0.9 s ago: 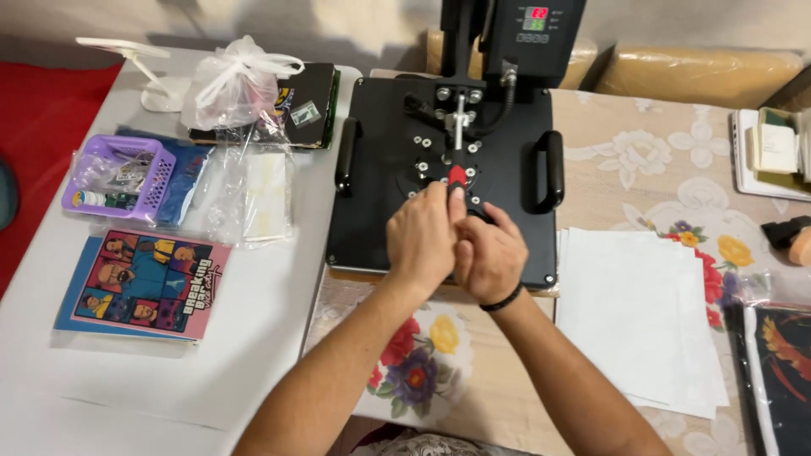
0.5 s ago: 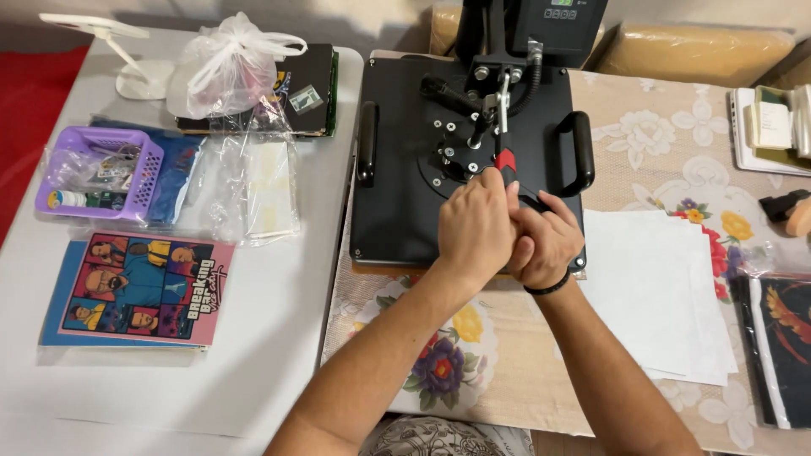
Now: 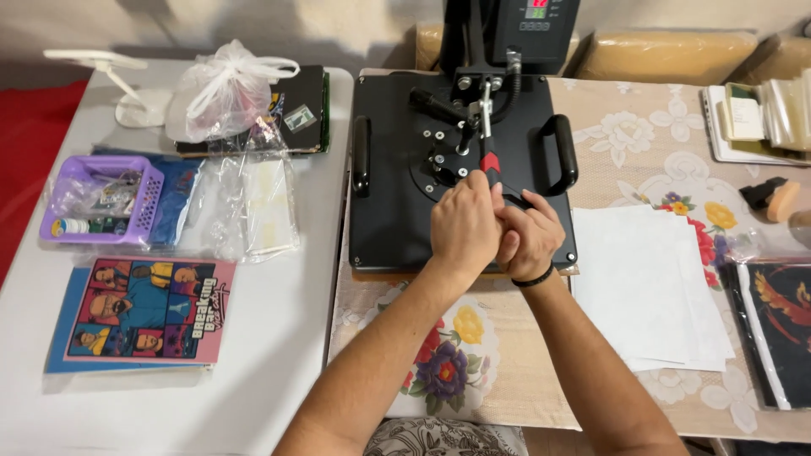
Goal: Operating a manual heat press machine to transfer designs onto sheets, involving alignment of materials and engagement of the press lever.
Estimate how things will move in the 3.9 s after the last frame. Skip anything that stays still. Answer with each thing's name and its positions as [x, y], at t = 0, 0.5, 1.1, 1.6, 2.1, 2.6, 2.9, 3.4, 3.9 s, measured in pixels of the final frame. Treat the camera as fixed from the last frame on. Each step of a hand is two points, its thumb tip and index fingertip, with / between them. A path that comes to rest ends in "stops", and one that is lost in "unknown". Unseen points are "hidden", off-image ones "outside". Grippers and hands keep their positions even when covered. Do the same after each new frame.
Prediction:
left hand: [502, 189]/[483, 193] [499, 187]/[482, 195] [501, 178]/[475, 198] [492, 174]/[475, 198] stops
right hand: [511, 234]/[497, 206] [513, 230]/[497, 205] [500, 221]/[497, 203] [502, 166]/[504, 212] stops

